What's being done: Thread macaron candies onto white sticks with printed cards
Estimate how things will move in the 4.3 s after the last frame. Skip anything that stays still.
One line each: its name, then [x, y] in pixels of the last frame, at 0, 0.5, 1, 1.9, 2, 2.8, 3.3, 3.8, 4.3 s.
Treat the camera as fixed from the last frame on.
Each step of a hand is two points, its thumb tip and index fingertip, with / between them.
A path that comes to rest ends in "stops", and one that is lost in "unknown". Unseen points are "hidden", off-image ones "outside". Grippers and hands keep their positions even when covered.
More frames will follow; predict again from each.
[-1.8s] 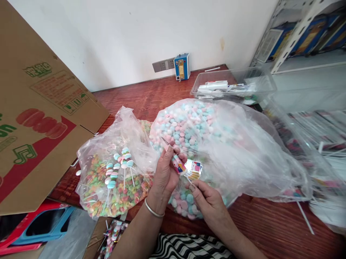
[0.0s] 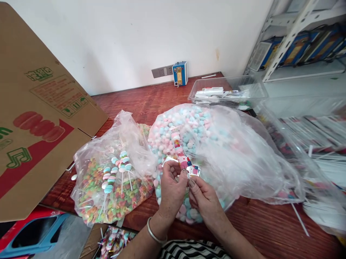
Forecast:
wrapped macaron candy skewer: [180, 154] [188, 156] [175, 158] [178, 168] [179, 167] [192, 187] [211, 210] [208, 191] [195, 173]
gold twist tie: hidden hidden hidden hidden hidden hidden [269, 239] [196, 201] [193, 190]
left hand: [186, 169]/[182, 166] [191, 179]/[194, 178] [187, 170]/[188, 166] [191, 181]/[193, 181] [190, 180]/[191, 178] [201, 207]/[200, 204] [188, 202]/[197, 204] [192, 201]/[198, 194] [193, 189]/[194, 189]
right hand: [191, 181]/[188, 188] [193, 181]/[191, 189] [192, 184]/[189, 190] [191, 181]/[186, 182] [192, 182]/[188, 182] [247, 218]/[252, 222] [269, 238]/[265, 248] [201, 204]/[199, 212] [200, 192]/[198, 185]

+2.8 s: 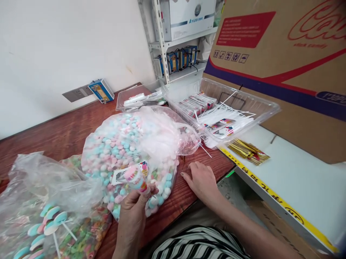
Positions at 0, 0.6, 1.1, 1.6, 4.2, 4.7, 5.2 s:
wrapped macaron candy skewer: [136, 179] [161, 186] [151, 173] [135, 167] hidden hidden hidden
clear printed candy wrapper: hidden hidden hidden hidden [130, 174] [122, 175] [123, 179]
gold twist tie: hidden [191, 173] [146, 188] [138, 181] hidden hidden hidden
left hand: [148, 189]/[149, 188] [142, 195]/[150, 190] [143, 190]/[146, 181] [135, 180]/[139, 179] unknown
right hand: [186, 172]/[190, 172] [190, 173]/[192, 180] [149, 186]/[151, 195] [145, 179]/[142, 175] [141, 165]/[139, 164] [132, 160]/[126, 161] [129, 171]/[133, 173]

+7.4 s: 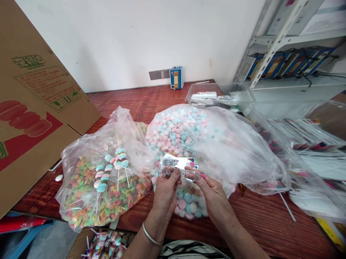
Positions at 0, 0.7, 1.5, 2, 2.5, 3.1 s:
clear printed candy wrapper: [183, 173] [179, 173] [176, 174] [174, 173] [137, 205] outside
left hand: [180, 168]/[178, 172] [175, 166]/[173, 165] [176, 171]/[175, 170] [175, 170]/[174, 168] [136, 185]/[136, 190] outside
right hand: [196, 173]/[186, 171] [188, 184]/[182, 175] [186, 186]/[180, 179] [184, 185]/[177, 178] [175, 183]/[167, 176] [101, 204]/[101, 214]

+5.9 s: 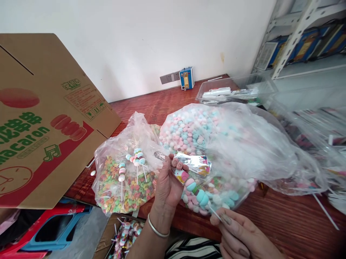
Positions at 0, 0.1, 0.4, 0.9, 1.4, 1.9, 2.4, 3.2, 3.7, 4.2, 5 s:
macaron candy skewer with blue ends: [194, 189] [195, 189] [193, 184] [193, 184] [194, 178] [193, 178] [196, 176] [204, 174] [204, 175] stops
clear printed candy wrapper: [171, 165] [173, 165] [175, 165] [177, 164] [176, 164] [179, 162] [182, 161] [191, 161] [192, 163] stops
left hand: [169, 157]/[172, 156] [171, 157]/[174, 157] [175, 156]/[177, 157] [175, 156]/[180, 157] [176, 156]/[182, 160] [181, 156]/[186, 160] [187, 159]/[194, 165] [190, 154]/[197, 159] [194, 154]/[197, 158] [202, 159]/[206, 164] [190, 155]/[195, 159]
right hand: [220, 212]/[215, 227] [216, 212]/[217, 229] [218, 212]/[212, 209] [208, 202]/[205, 216] [212, 194]/[206, 206] [208, 197]/[207, 201] [208, 188]/[207, 199] [219, 192]/[214, 202] [223, 198]/[216, 195] [225, 196]/[218, 190] [226, 197]/[218, 198]

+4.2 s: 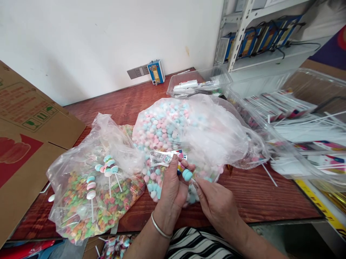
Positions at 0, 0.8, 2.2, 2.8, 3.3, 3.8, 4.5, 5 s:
clear printed candy wrapper: [168, 160] [167, 162] [166, 163] [166, 164] [170, 163] [171, 165] [173, 164] [175, 165]
left hand: [175, 155]/[180, 159] [164, 153]/[168, 157] [167, 156]/[174, 157] [164, 153]/[169, 151] [166, 153]/[172, 152] [170, 155]/[176, 155] [169, 152]/[175, 153] [177, 155]/[178, 153]
right hand: [199, 186]/[193, 182] [199, 187]/[194, 189] [197, 185]/[195, 191] [195, 189]/[191, 188] [194, 181]/[194, 194] [197, 184]/[197, 193] [200, 189]/[195, 185] [197, 184]/[194, 190]

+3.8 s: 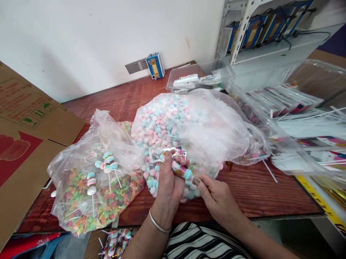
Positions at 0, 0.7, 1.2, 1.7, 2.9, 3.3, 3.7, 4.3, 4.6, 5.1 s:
macaron candy skewer with blue ends: [180, 169] [178, 166] [177, 164] [194, 149] [181, 160] [175, 159] [171, 163] [172, 165] [182, 166] [203, 172]
clear printed candy wrapper: [170, 162] [171, 161] [174, 162] [192, 146] [179, 158] [173, 157] [169, 160] [170, 163] [182, 164] [204, 171]
left hand: [169, 151]/[174, 152] [167, 149]/[174, 150] [175, 151]/[177, 149] [209, 164]/[207, 162] [192, 169]/[193, 168] [186, 166]/[187, 165] [181, 172]/[184, 169] [181, 177]/[182, 177] [187, 180]/[187, 183] [195, 179]/[195, 181]
right hand: [196, 180]/[195, 189] [199, 185]/[194, 181] [196, 180]/[193, 186] [215, 178]/[208, 178] [201, 187]/[195, 182] [191, 173]/[190, 169] [186, 174]/[184, 179] [201, 185]/[198, 190] [235, 178]/[226, 174] [260, 181]/[254, 185]

